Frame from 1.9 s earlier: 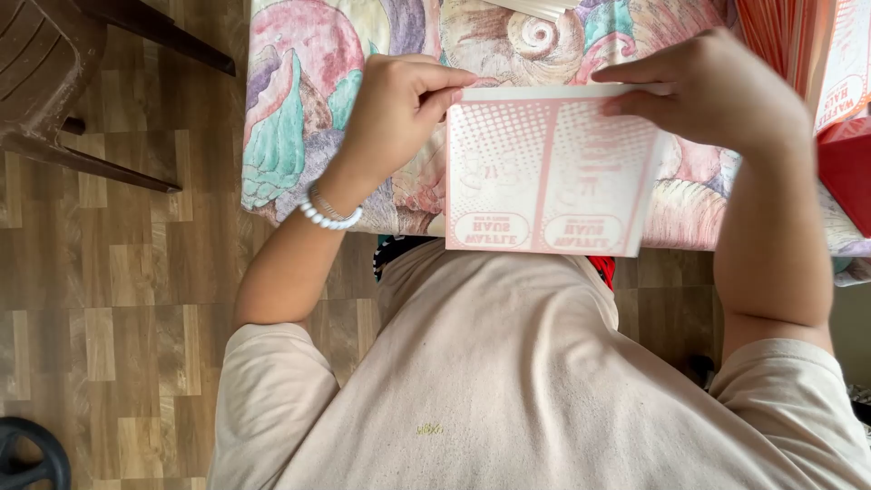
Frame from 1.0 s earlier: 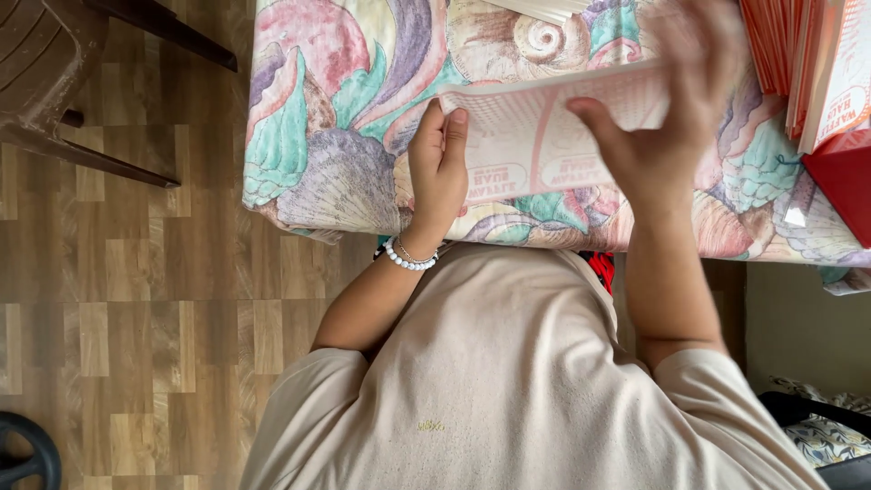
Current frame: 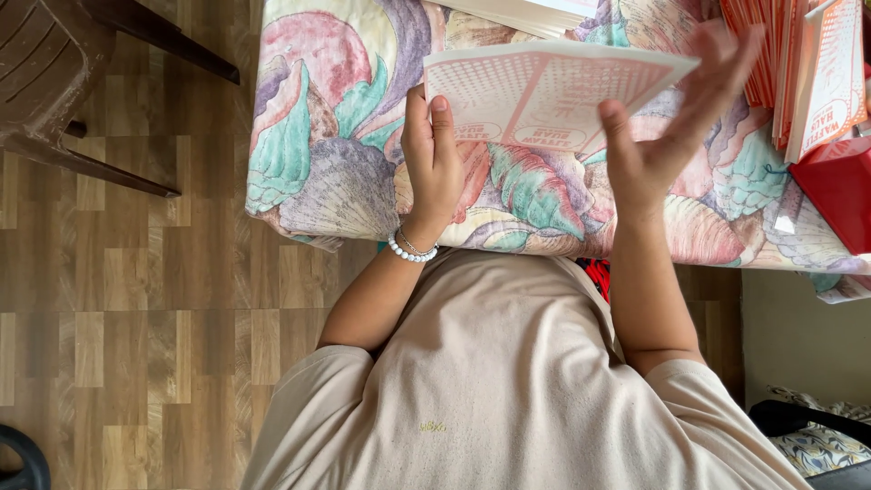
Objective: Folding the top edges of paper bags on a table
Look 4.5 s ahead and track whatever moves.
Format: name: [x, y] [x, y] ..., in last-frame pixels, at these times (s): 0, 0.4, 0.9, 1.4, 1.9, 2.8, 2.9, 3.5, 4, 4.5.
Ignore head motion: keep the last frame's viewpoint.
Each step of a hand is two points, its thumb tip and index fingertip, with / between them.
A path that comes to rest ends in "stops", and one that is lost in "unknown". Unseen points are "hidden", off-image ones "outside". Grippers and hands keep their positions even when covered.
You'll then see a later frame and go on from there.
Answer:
orange and white printed paper bag: [533, 98] [522, 86] [579, 149] [542, 164] [542, 166] stops
left hand: [437, 100]/[450, 107] [433, 101]/[448, 103] [473, 149]/[450, 91] [461, 99]/[473, 95] [458, 112]/[477, 100] [466, 104]/[462, 123] [467, 107]/[458, 127] [454, 123]/[458, 120] [484, 152]/[510, 99] [485, 134]/[514, 103]
right hand: [603, 106]/[749, 37] [511, 47]/[521, 15] [566, 86]/[570, 99] [523, 95]/[519, 95] [536, 97]/[518, 102] [524, 109]/[511, 113] [522, 107]/[518, 115] [527, 112]/[505, 108] [549, 109]/[531, 100] [548, 107]/[557, 122]

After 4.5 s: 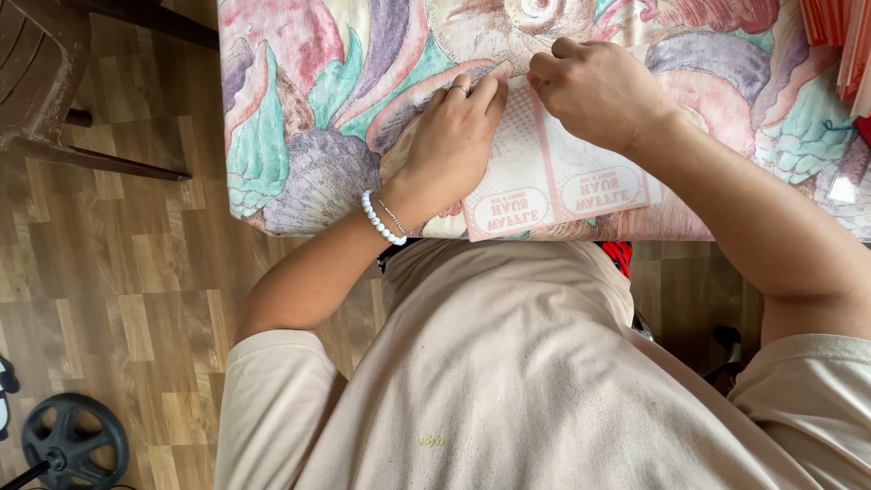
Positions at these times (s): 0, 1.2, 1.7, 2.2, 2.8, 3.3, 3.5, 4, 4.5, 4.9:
orange and white printed paper bag: [548, 152] [549, 151] [550, 147] [550, 148] [550, 145] [549, 145] [548, 144] [546, 145] [548, 148] [657, 60]
left hand: [474, 118]/[506, 79] [528, 119]/[550, 62] [527, 108]/[544, 79] [532, 109]/[554, 75] [564, 99]/[567, 92] [563, 100]/[580, 73] [565, 102]/[589, 54] [566, 97]/[582, 58] [563, 77]/[585, 16] [579, 27]/[583, 9]
right hand: [548, 76]/[560, 93] [610, 54]/[596, 60] [596, 58]/[603, 63] [613, 57]/[605, 70] [654, 50]/[651, 84] [639, 41]/[644, 74] [648, 51]/[644, 77] [670, 54]/[635, 47] [680, 55]/[685, 9] [726, 118]/outside

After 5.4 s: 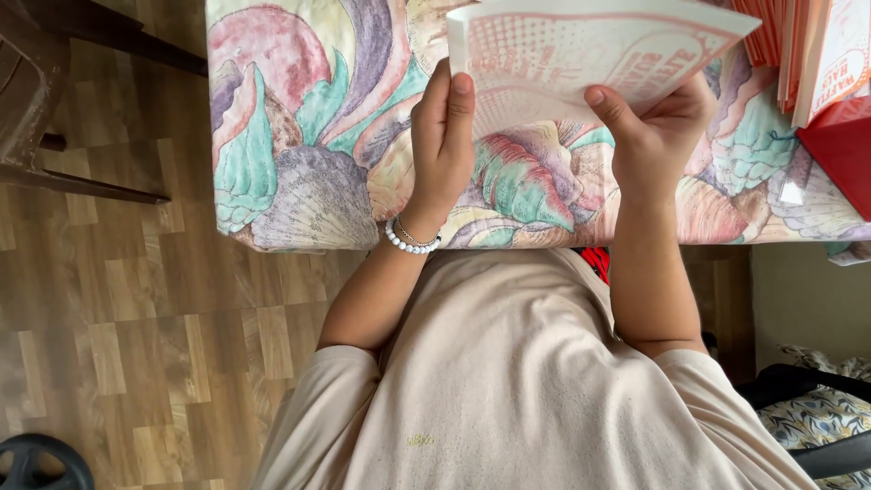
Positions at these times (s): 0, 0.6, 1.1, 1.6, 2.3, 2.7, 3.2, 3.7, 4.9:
orange and white printed paper bag: [565, 71] [587, 143] [547, 159] [540, 154] [540, 153] [539, 151] [534, 154] [534, 154] [526, 146]
left hand: [462, 80]/[479, 99] [484, 138]/[472, 176] [450, 126]/[455, 103] [469, 147]/[457, 114] [469, 148]/[457, 108] [466, 112]/[431, 65] [474, 88]/[474, 111] [473, 85]/[452, 128] [435, 81]/[442, 59]
right hand: [591, 88]/[629, 87] [542, 96]/outside [461, 79]/outside [460, 81]/[455, 52] [466, 79]/[455, 63] [478, 67]/[481, 63] [484, 72]/[488, 62] [486, 59]/[481, 63] [460, 68]/[466, 75]

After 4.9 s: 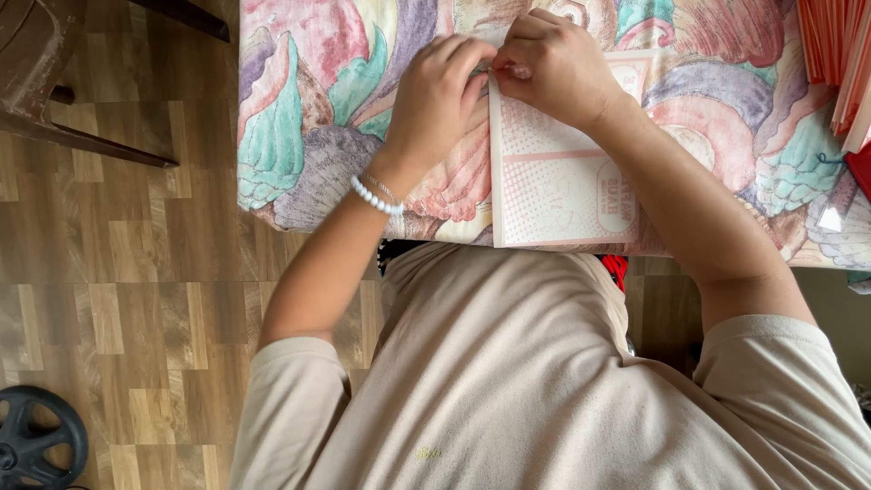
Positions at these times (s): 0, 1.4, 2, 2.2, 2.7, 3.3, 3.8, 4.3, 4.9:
left hand: [483, 77]/[494, 56] [502, 84]/[509, 70] [490, 89]/[518, 54] [505, 101]/[498, 95] [514, 99]/[540, 53] [515, 83]/[534, 56] [497, 56]/[513, 82] [527, 51]/[532, 74] [505, 54]/[511, 76]
right hand: [507, 65]/[513, 73] [524, 69]/[538, 80] [539, 64]/[556, 81] [557, 66]/[569, 70] [580, 60]/[589, 84] [589, 57]/[569, 58] [593, 47]/[580, 51] [600, 45]/[579, 52] [589, 53]/[585, 53]

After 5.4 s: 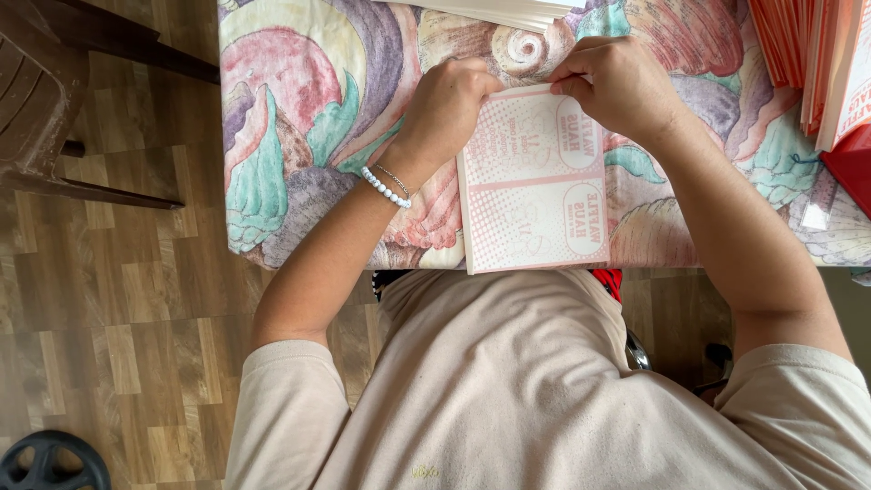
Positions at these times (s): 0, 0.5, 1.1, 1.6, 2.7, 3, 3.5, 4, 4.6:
left hand: [475, 89]/[501, 84] [491, 91]/[505, 91] [499, 90]/[508, 90] [481, 103]/[480, 129] [479, 141]/[496, 98] [490, 141]/[489, 99] [481, 123]/[503, 89] [510, 134]/[514, 98] [517, 134]/[533, 91]
right hand: [556, 81]/[552, 81] [570, 81]/[561, 86] [567, 91]/[552, 89] [561, 91]/[565, 102] [555, 104]/[532, 93] [548, 100]/[544, 96] [590, 93]/[566, 89] [606, 87]/[594, 101] [607, 89]/[599, 114]

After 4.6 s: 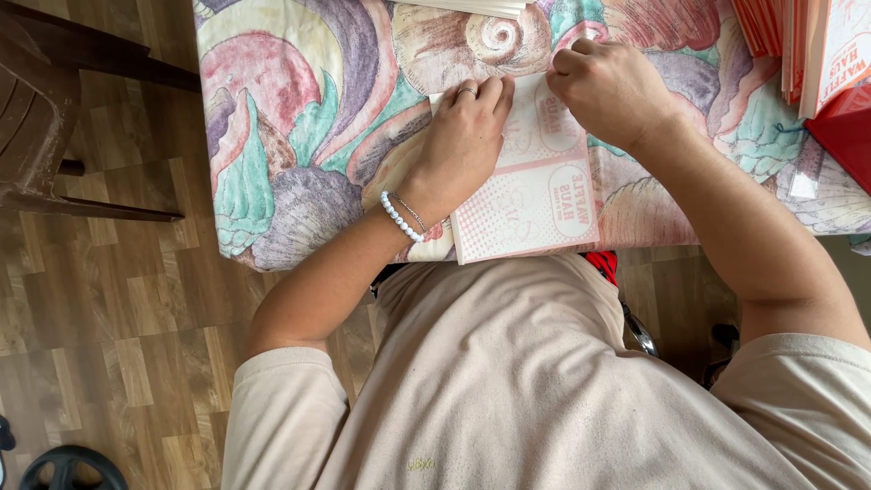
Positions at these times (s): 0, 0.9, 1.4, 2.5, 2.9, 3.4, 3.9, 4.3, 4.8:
orange and white printed paper bag: [516, 165] [515, 165] [521, 164] [577, 138] [579, 143] [550, 209] [538, 221] [529, 185] [533, 188]
left hand: [496, 121]/[508, 77] [494, 120]/[514, 71] [490, 99]/[505, 54] [473, 160]/[485, 138] [471, 165]/[477, 142] [446, 159]/[458, 164] [488, 153]/[504, 175] [459, 202]/[448, 110] [490, 180]/[485, 148]
right hand: [584, 69]/[577, 96] [572, 81]/[552, 70] [616, 77]/[625, 18] [612, 115]/[637, 102] [609, 126]/[638, 105] [671, 180]/[625, 159] [555, 206]/[539, 63] [528, 182]/[563, 69] [574, 208]/[594, 137]

